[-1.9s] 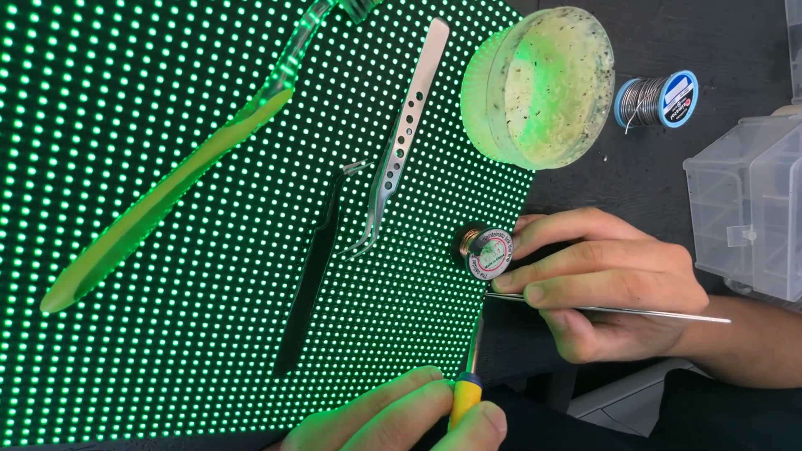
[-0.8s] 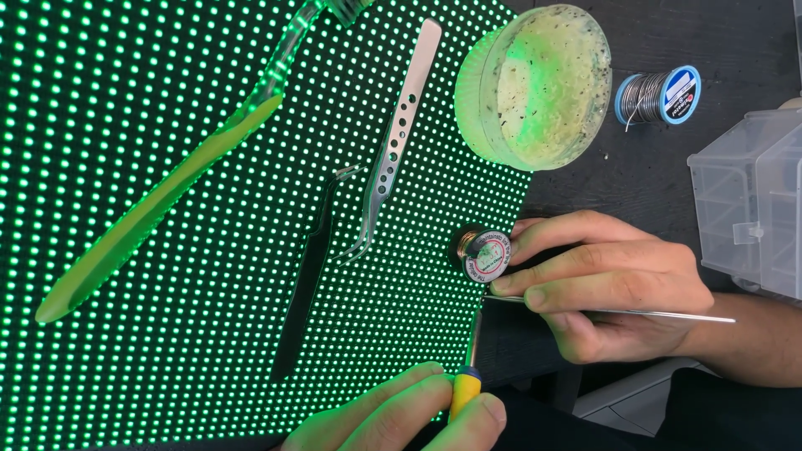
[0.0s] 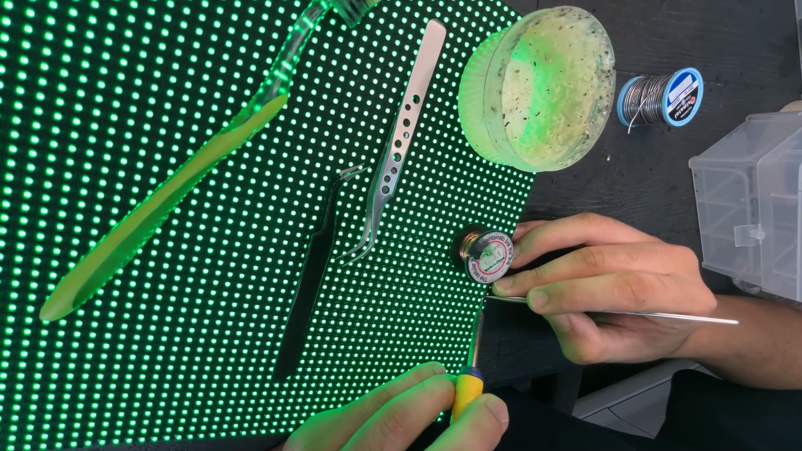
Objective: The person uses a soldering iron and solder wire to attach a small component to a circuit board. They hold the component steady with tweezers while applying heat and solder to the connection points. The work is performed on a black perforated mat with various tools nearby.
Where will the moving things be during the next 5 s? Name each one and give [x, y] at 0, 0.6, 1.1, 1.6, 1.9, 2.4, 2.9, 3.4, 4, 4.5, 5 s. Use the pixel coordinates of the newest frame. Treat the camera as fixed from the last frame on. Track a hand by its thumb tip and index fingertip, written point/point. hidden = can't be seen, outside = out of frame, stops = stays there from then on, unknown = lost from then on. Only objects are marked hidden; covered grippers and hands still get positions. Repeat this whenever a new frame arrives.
left hand: [472, 388]/[501, 399] [473, 399]/[497, 404] [472, 394]/[499, 404] [467, 394]/[499, 402] [465, 390]/[497, 402] [464, 391]/[497, 400] [462, 402]/[491, 410] [467, 393]/[495, 405] stops

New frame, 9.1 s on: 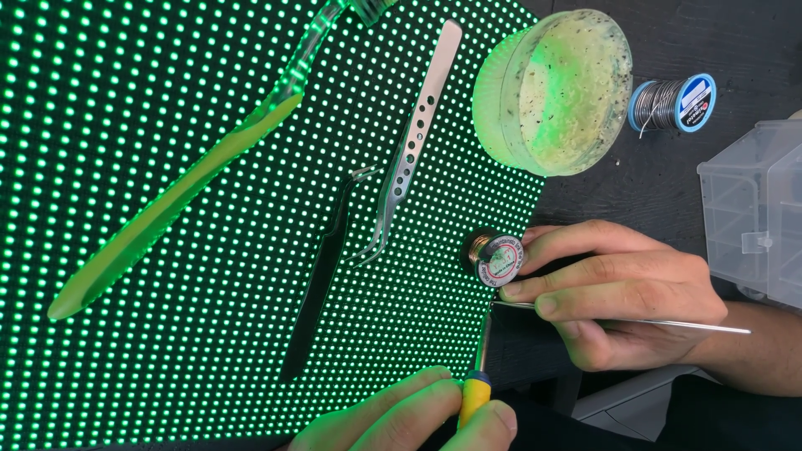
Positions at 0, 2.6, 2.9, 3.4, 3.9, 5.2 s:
left hand: [475, 394]/[510, 408] [480, 413]/[508, 420] [481, 401]/[510, 412] [482, 396]/[512, 406] stops

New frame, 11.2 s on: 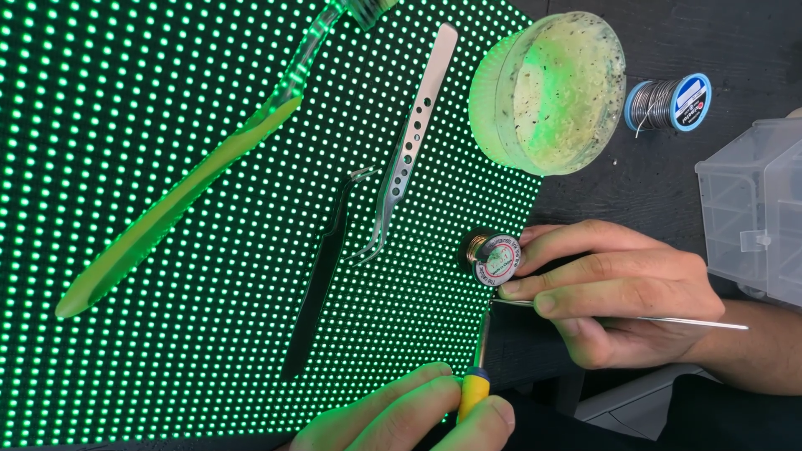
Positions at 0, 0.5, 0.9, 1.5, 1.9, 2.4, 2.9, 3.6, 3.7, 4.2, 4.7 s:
yellow-handled soldering iron: [476, 378] [475, 382] [475, 382] [476, 380] [476, 382] [474, 392] [473, 398] [474, 398] [473, 396] [472, 390] [472, 388]
left hand: [475, 387]/[508, 403] [479, 391]/[505, 411] [478, 392]/[506, 408] [475, 386]/[508, 403] [474, 383]/[509, 407] [480, 402]/[503, 420] [484, 414]/[502, 426] [483, 411]/[501, 429] [482, 410]/[500, 427] [474, 393]/[500, 417] [473, 394]/[502, 414]

